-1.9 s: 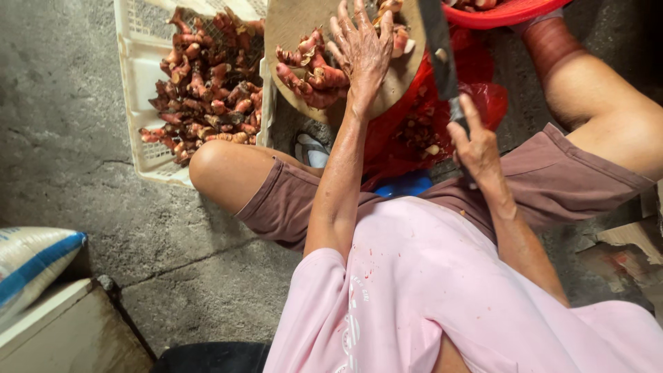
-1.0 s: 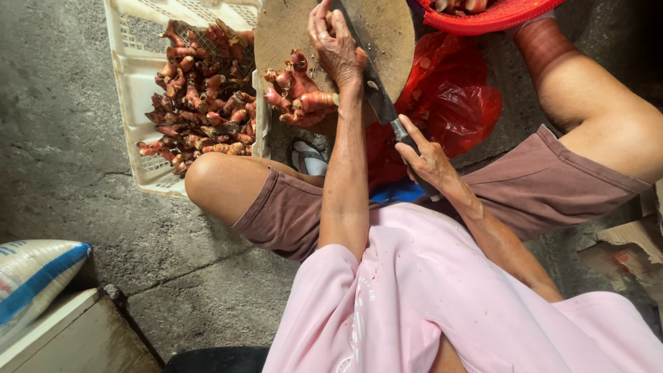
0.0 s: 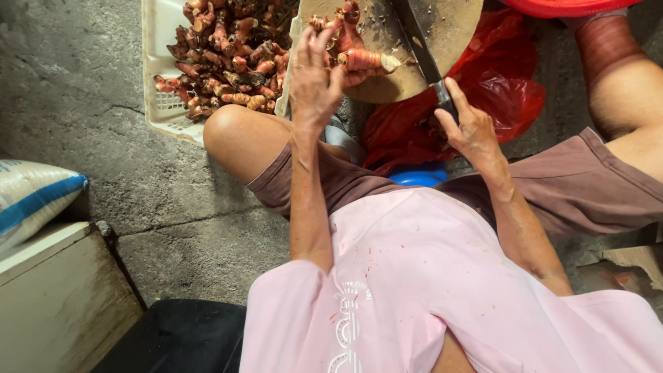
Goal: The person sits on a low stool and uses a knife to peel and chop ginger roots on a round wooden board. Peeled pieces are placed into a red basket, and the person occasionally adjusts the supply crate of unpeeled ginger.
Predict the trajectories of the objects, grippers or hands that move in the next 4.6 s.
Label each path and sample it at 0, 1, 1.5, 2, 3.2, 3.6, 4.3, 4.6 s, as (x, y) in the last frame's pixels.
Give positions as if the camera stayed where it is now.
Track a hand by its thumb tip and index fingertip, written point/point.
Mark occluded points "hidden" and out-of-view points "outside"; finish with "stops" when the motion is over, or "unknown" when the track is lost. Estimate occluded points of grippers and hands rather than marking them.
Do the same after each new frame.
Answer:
large knife with black handle: (423, 54) (466, 55) (422, 50) (430, 52) (451, 23) (477, 28) (427, 54) (411, 64)
large branched ginger cluster: (350, 52) (392, 22) (391, 22) hidden (404, 12) (404, 12) hidden hidden
small forked ginger piece: hidden hidden hidden hidden (326, 27) (364, 41) (362, 57) (359, 57)
left hand: (332, 66)/(324, 31) outside outside unknown
right hand: (440, 111)/(453, 76) (462, 113)/(486, 75) (425, 107)/(444, 67) (429, 104)/(450, 65) (464, 61)/(470, 24) (471, 56)/(487, 18) (441, 95)/(448, 61) (427, 106)/(435, 69)

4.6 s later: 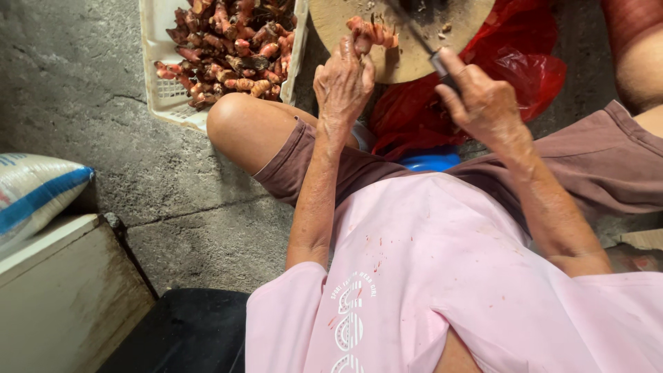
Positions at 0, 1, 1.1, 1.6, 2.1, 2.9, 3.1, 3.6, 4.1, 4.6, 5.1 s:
large knife with black handle: (423, 41) (434, 56) (437, 53) (439, 57) (603, 76) (429, 51) (449, 54) (407, 47) (426, 37) (417, 51) (424, 41)
small forked ginger piece: (367, 36) (390, 55) (388, 55) (345, 41) (489, 48) (380, 31) (382, 51) (386, 54) (386, 61) (383, 73) (379, 72)
left hand: (361, 58)/(348, 41) (386, 87)/(383, 65) (386, 87)/(383, 65) (341, 63)/(334, 53) (460, 69)/(458, 44) (378, 53)/(367, 33) (371, 70)/(369, 62) (365, 79)/(370, 69) (376, 81)/(370, 72) (379, 90)/(368, 84) (377, 94)/(369, 79)
right hand: (439, 86)/(448, 46) (448, 113)/(461, 76) (444, 112)/(457, 75) (464, 115)/(475, 76) (573, 128)/(614, 96) (447, 106)/(459, 69) (458, 107)/(472, 69) (439, 105)/(444, 71) (447, 90)/(451, 53) (439, 108)/(448, 68) (440, 89)/(443, 51)

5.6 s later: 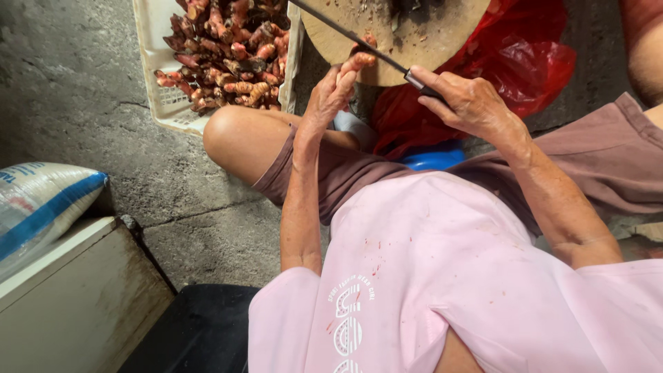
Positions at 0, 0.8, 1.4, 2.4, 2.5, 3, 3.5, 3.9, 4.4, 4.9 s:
large knife with black handle: (371, 49) (510, 58) (432, 23) (421, 20) (433, 21) (426, 10) (424, 8) (404, 5) stops
small forked ginger piece: (359, 59) (465, 46) (386, 30) (396, 39) (397, 40) (400, 39) (393, 36) stops
left hand: (353, 73)/(358, 72) (450, 64)/(463, 57) (377, 60)/(366, 31) (376, 60)/(377, 38) (371, 63)/(380, 39) (372, 58)/(377, 32) (370, 51)/(371, 34) stops
right hand: (424, 103)/(418, 67) (519, 136)/(540, 95) (452, 77)/(459, 33) (450, 74)/(456, 32) (455, 77)/(465, 34) (455, 66)/(462, 25) (451, 54)/(455, 13) (446, 66)/(447, 28) stops

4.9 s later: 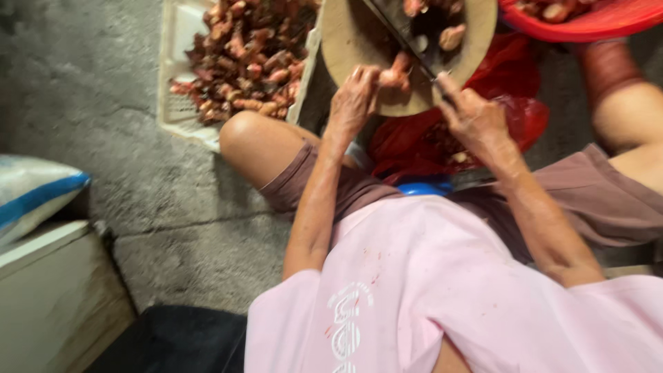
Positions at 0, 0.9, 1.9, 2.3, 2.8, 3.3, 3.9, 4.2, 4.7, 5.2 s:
large knife with black handle: (406, 48) (417, 59) (392, 54) (427, 41) (421, 46) (405, 50) (415, 45) (422, 57) stops
small forked ginger piece: (395, 75) (398, 72) (395, 72) (394, 65) (388, 69) (388, 66) (398, 64) stops
left hand: (375, 85)/(376, 72) (379, 82)/(381, 67) (377, 79)/(374, 65) (377, 77)/(373, 63) (378, 82)/(370, 66) (381, 75)/(372, 66) (394, 79)/(386, 65) (398, 76)/(390, 63) (398, 73)/(389, 61) (392, 77)/(383, 66)
right hand: (439, 108)/(441, 76) (441, 105)/(445, 73) (438, 113)/(438, 82) (445, 97)/(455, 62) (441, 91)/(448, 56) (433, 105)/(438, 73) (444, 102)/(451, 67) (441, 108)/(445, 78) (442, 109)/(448, 76) (441, 107)/(448, 73)

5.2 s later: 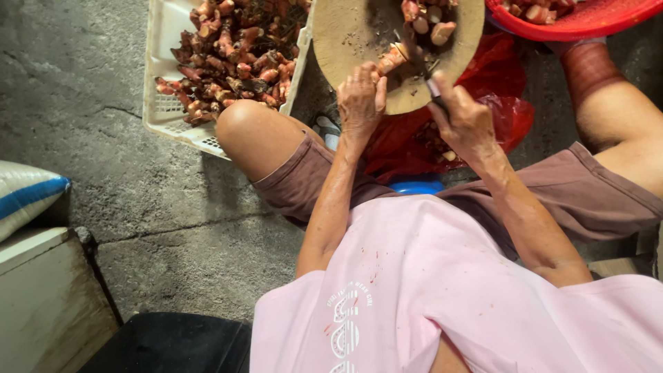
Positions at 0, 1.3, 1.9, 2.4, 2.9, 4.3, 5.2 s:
large knife with black handle: (414, 54) (406, 47) (406, 44) (421, 42) (413, 48) (386, 54) (373, 58)
small forked ginger piece: (390, 61) (393, 64) (397, 60) (395, 64) (397, 63) (385, 73) (372, 71)
right hand: (431, 106)/(438, 72) (433, 107)/(439, 77) (433, 102)/(439, 66) (438, 99)/(449, 67) (435, 106)/(442, 73) (418, 110)/(420, 78) (408, 111)/(410, 78)

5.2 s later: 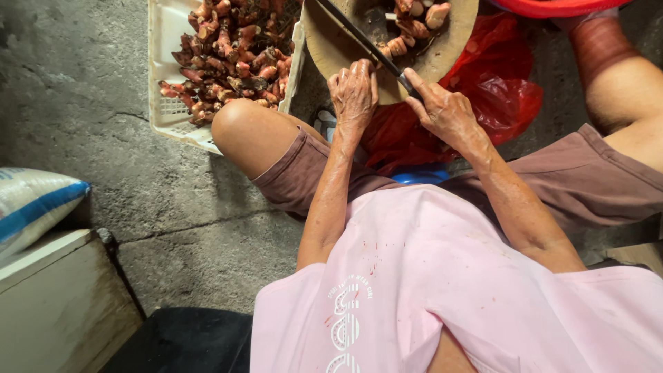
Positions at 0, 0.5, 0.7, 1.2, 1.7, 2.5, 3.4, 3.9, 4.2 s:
large knife with black handle: (371, 49) (363, 47) (374, 49) (486, 81) (439, 111) (605, 64) (590, 74) hidden hidden
handful of chopped ginger chunks: (413, 26) (413, 26) (413, 26) (422, 12) (424, 22) hidden hidden hidden hidden
left hand: (374, 76)/(369, 65) (373, 70)/(368, 61) (359, 58)/(355, 53) (417, 35)/outside (432, 28)/outside (446, 0)/outside unknown
right hand: (409, 100)/(409, 67) (398, 99)/(396, 67) (411, 102)/(411, 70) (497, 157)/(510, 126) (459, 165)/(464, 135) (582, 118)/(615, 86) (572, 108)/(609, 79) unknown

